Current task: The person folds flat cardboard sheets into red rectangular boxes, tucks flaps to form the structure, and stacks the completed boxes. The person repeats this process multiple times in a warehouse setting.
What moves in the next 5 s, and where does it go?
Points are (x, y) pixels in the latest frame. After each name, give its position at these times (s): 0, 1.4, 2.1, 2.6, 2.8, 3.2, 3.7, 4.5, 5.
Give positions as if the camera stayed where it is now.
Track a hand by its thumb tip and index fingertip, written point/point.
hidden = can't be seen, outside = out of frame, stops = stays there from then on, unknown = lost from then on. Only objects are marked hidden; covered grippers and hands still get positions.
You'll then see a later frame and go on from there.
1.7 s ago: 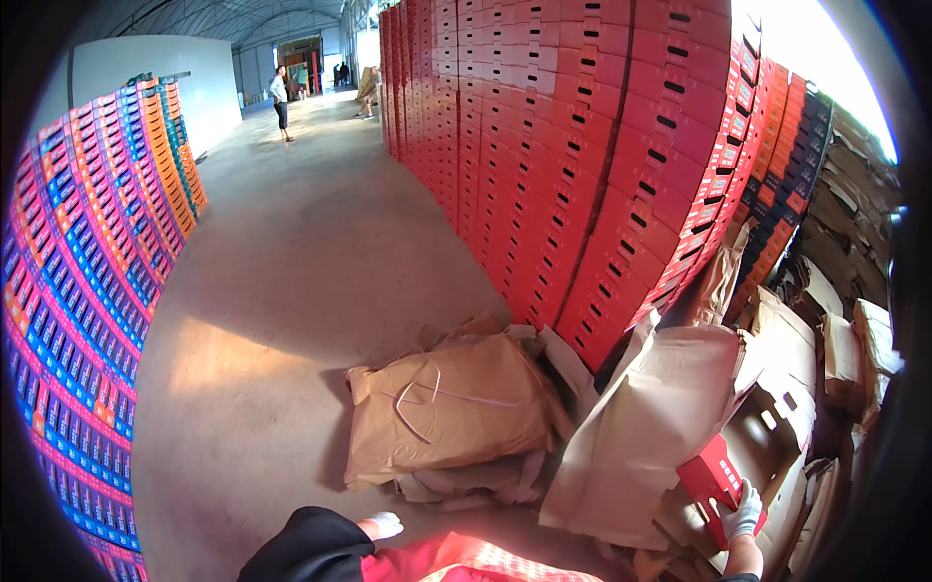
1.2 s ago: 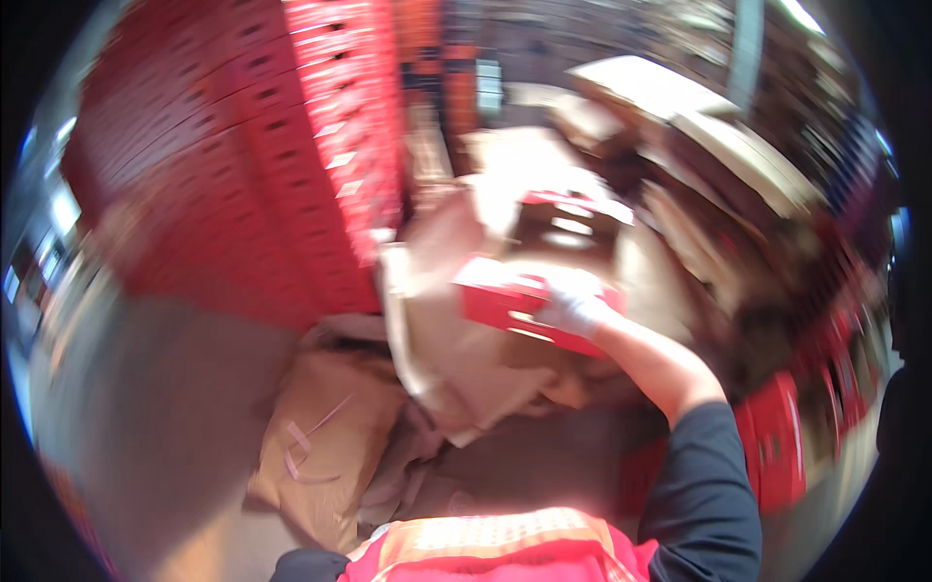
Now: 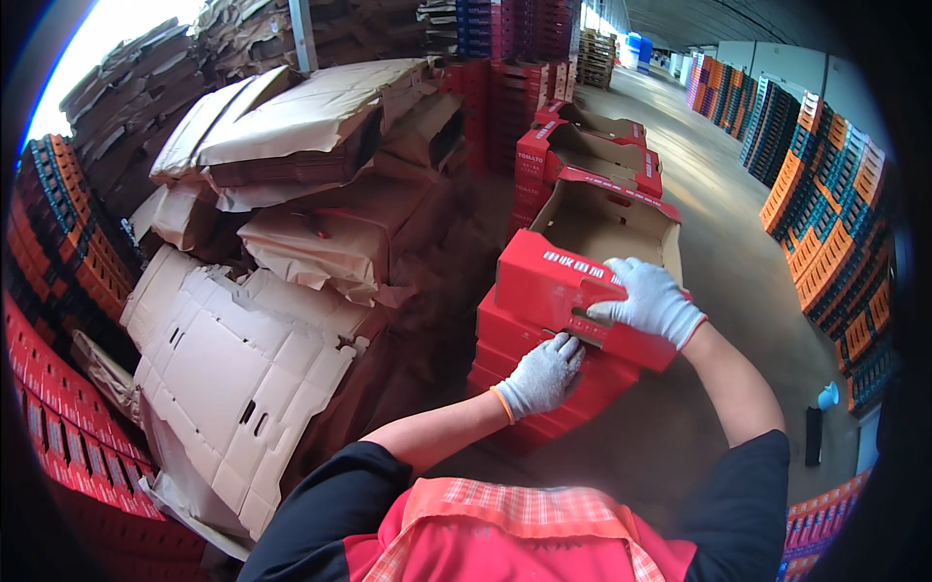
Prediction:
red cardboard tomato box: (597, 265) (593, 271) (587, 277) (571, 291) (583, 256) (575, 265) (569, 256) (613, 170) (612, 197)
stack of red tomato boxes: (550, 390) (540, 395) (530, 396) (535, 394) (537, 361) (544, 374) (530, 362) (584, 265) (586, 286)
left hand: (574, 378)/(580, 350) (474, 270)/(499, 268) (489, 262)/(503, 259) (471, 172)/(462, 186) (496, 169)/(491, 176) (457, 224)/(472, 232) (475, 222)/(482, 231) (548, 156)/(548, 168) (545, 172)/(541, 180)
right hand: (585, 318)/(608, 266) (631, 330)/(648, 319) (621, 307)/(641, 292) (510, 388)/(525, 379) (535, 381)/(540, 381) (599, 395)/(607, 391) (591, 394)/(595, 395) (592, 348)/(595, 343) (633, 310)/(642, 310)

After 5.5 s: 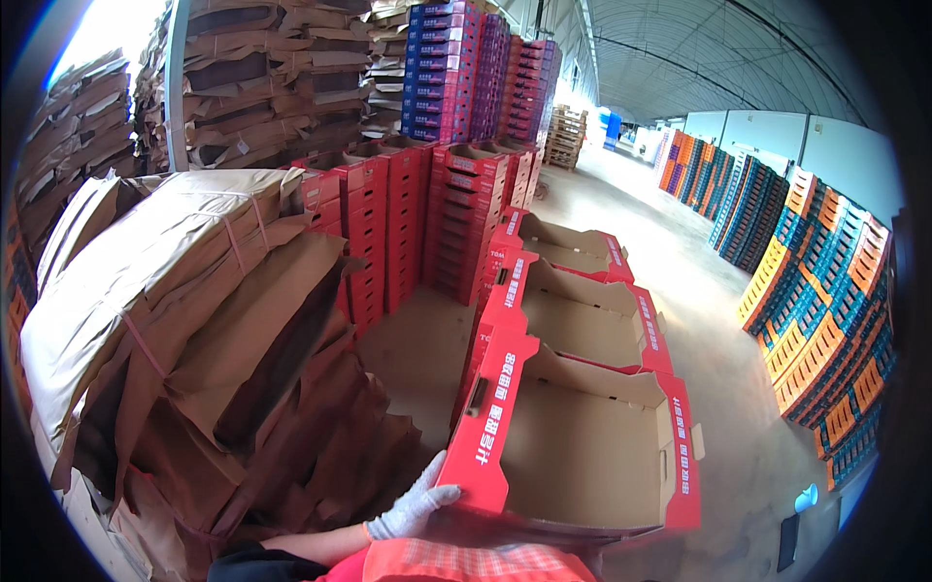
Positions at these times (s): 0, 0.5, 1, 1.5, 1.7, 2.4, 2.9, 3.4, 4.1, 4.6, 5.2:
red cardboard tomato box: (575, 439) (589, 338) (604, 330) hidden hidden hidden hidden hidden hidden hidden hidden
stack of red tomato boxes: (539, 538) (525, 451) (526, 440) (479, 394) hidden hidden hidden hidden hidden hidden hidden
left hand: (458, 485)/(464, 454) (498, 323)/(500, 328) (485, 350)/(474, 354) unknown
right hand: (577, 527)/(584, 521) (550, 490)/(552, 485) (491, 485)/(488, 482) (425, 536)/(418, 530) outside (153, 551)/(141, 530) (153, 542)/(148, 514) (133, 553)/(137, 540) unknown

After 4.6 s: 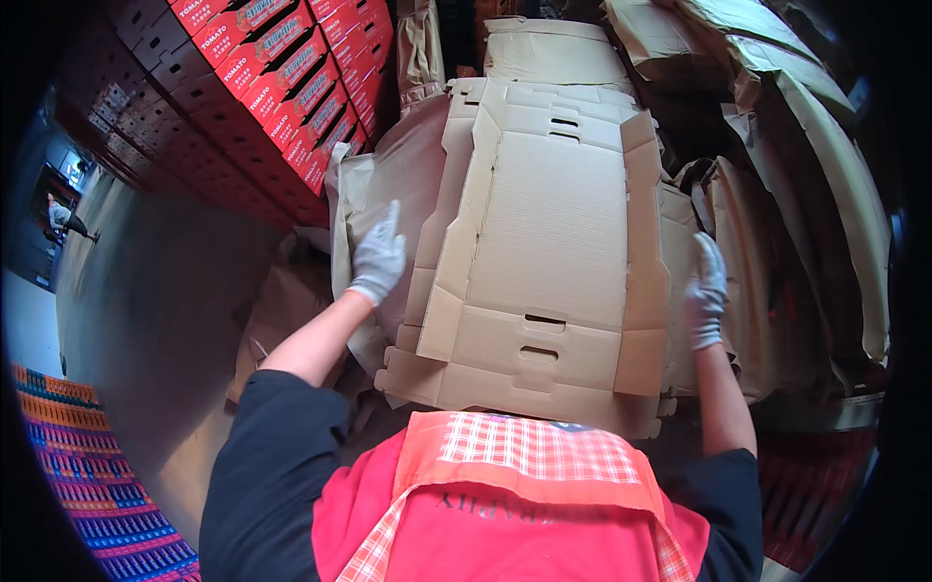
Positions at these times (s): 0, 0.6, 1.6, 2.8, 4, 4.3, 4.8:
foldable red and brown cardboard box: (550, 240) (553, 239) (595, 183) (462, 188) (524, 153) (557, 159) (564, 177)
left hand: (415, 237)/(404, 204) (483, 298)/(469, 287) (505, 302)/(522, 299) (623, 243)/(592, 172) (494, 380)/(446, 275) (593, 368)/(650, 281) (662, 348)/(573, 252)
right hand: (687, 266)/(686, 233) (631, 319)/(636, 304) (683, 239)/(675, 154) (664, 130)/(673, 146) (655, 229)/(637, 229) (670, 208)/(661, 195) (616, 281)/(640, 246)

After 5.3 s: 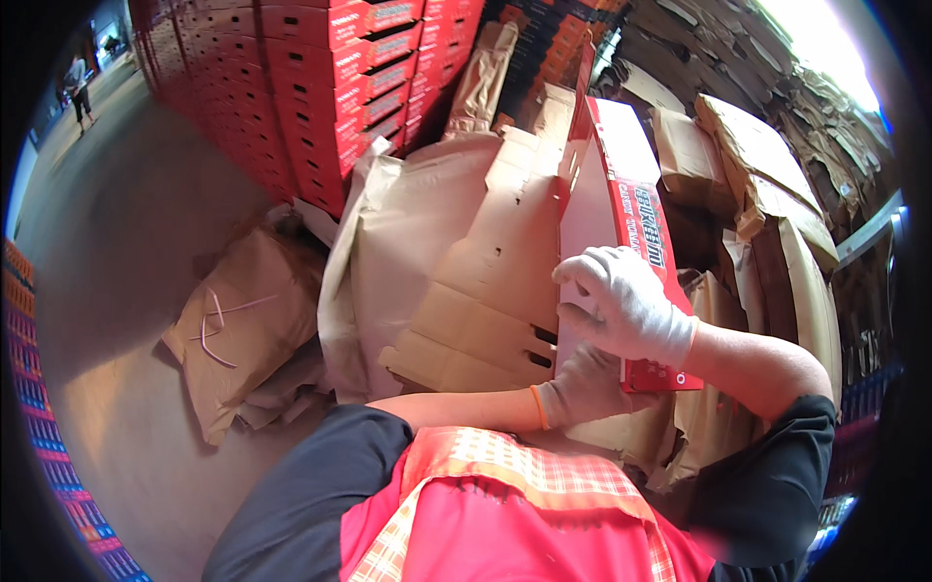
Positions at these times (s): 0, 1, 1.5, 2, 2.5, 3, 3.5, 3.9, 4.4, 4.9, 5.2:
foldable red and brown cardboard box: (612, 240) (540, 308) (563, 311) (544, 296) (619, 260) (528, 287) (518, 271) (496, 285) (564, 259) (658, 269) (650, 265)
left hand: (647, 404)/(650, 318) (414, 331)/(462, 317) (467, 400)/(482, 362) (451, 302)/(449, 272) (528, 363)/(541, 368) (631, 353)/(615, 252) (631, 356)/(609, 266) (587, 212)/(588, 159) (539, 398)/(569, 292) (675, 402)/(699, 301) (666, 409)/(672, 302)
right hand: (582, 305)/(578, 281) (589, 417)/(574, 385) (600, 400)/(610, 371) (595, 367)/(612, 337) (684, 311)/(686, 258) (649, 238)/(671, 216) (640, 249)/(651, 258) (571, 287)/(570, 226) (604, 322)/(597, 324) (685, 323)/(700, 293) (665, 313)/(673, 304)

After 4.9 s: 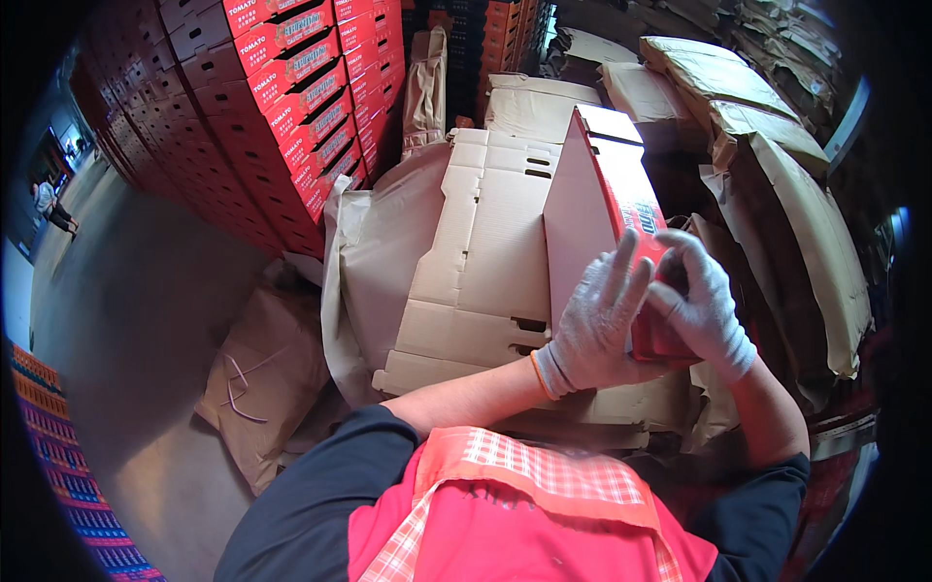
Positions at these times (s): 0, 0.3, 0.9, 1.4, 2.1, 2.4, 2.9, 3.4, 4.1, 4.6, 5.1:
foldable red and brown cardboard box: (604, 233) (601, 230) (511, 234) (611, 240) (599, 540) hidden hidden hidden hidden hidden hidden
foldable red and brown cardboard box: (524, 262) (524, 262) (524, 262) (524, 262) (556, 275) (550, 261) (534, 257) (528, 261) (548, 275) (549, 288) (589, 267)
left hand: (664, 368)/(649, 257) (661, 375)/(636, 261) (479, 347)/(452, 274) (397, 320)/(386, 292) (394, 291)/(381, 281) (388, 265)/(376, 264) (413, 253)/(400, 248) (491, 299)/(457, 273) (481, 321)/(468, 314) (451, 335)/(447, 301) (486, 332)/(491, 322)
right hand: (652, 282)/(664, 244) (629, 275)/(636, 264) (551, 257)/(531, 210) (603, 380)/(609, 327) (567, 529)/(600, 536) (613, 438)/(616, 437) (612, 298)/(638, 288) (527, 324)/(549, 290) (606, 341)/(612, 325) (594, 375)/(598, 347) (685, 302)/(683, 245)

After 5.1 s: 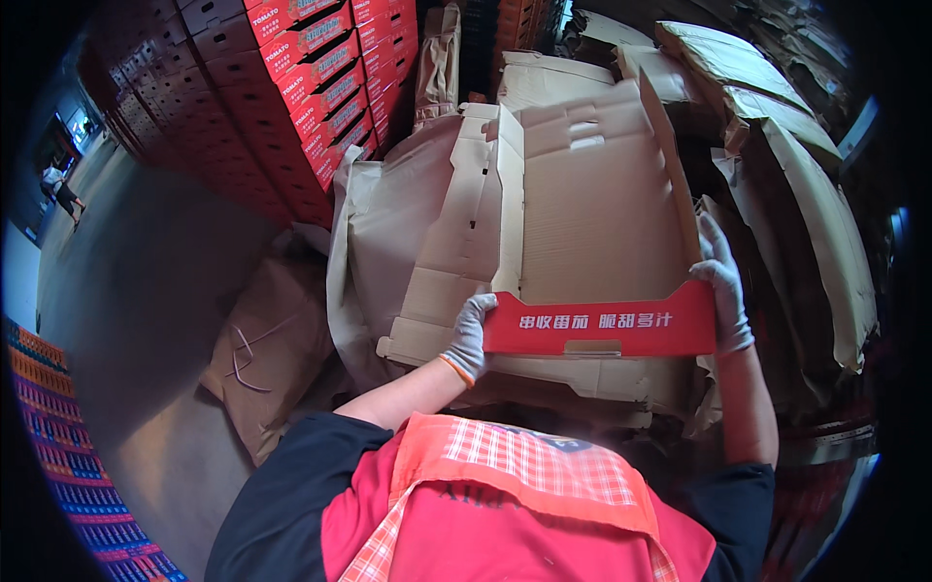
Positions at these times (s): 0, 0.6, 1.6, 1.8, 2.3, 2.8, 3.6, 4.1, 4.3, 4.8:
foldable red and brown cardboard box: (597, 233) (486, 241) (483, 243) (509, 231) (602, 215) (620, 212) (577, 194) (531, 221) (512, 191) (553, 260)
left hand: (492, 300)/(497, 290) (588, 377)/(581, 276) (608, 221)/(581, 137) (510, 252)/(529, 208) (580, 369)/(624, 288) (674, 361)/(637, 224) (619, 363)/(576, 253) (499, 376)/(506, 347) (326, 251)/(333, 215) (429, 274)/(467, 261)
right hand: (694, 276)/(692, 221) (606, 196)/(621, 170) (580, 248)/(578, 193) (610, 234)/(608, 161) (614, 294)/(605, 300) (646, 283)/(664, 268) (568, 140)/(564, 121) (485, 273)/(490, 261) (540, 243)/(538, 240) (600, 373)/(588, 336)

